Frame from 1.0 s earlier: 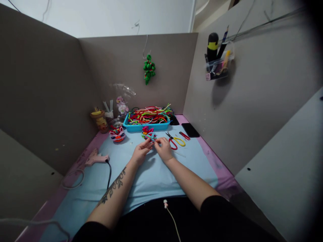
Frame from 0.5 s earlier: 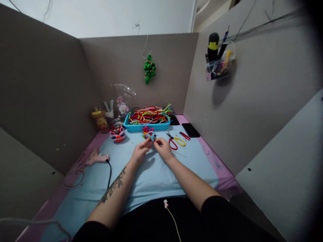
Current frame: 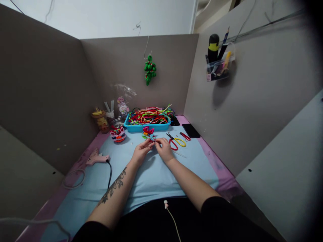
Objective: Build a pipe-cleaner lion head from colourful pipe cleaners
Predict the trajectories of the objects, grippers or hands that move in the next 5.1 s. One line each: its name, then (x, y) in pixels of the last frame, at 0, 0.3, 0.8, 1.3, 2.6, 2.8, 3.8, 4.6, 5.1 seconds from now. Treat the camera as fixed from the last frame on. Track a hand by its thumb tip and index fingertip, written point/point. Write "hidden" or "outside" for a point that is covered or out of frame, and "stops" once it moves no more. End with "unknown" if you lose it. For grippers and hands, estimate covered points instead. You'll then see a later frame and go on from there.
light blue and red pipe-cleaner piece: (152, 141) (152, 143) (153, 143) (153, 143) (150, 142) (149, 141) stops
left hand: (151, 149)/(151, 139) (150, 149)/(151, 140) (152, 147)/(152, 140) (153, 150)/(154, 142) (149, 145)/(144, 139) (148, 145)/(143, 138) (147, 144)/(140, 138) (145, 141)/(143, 138) (146, 142)/(143, 138)

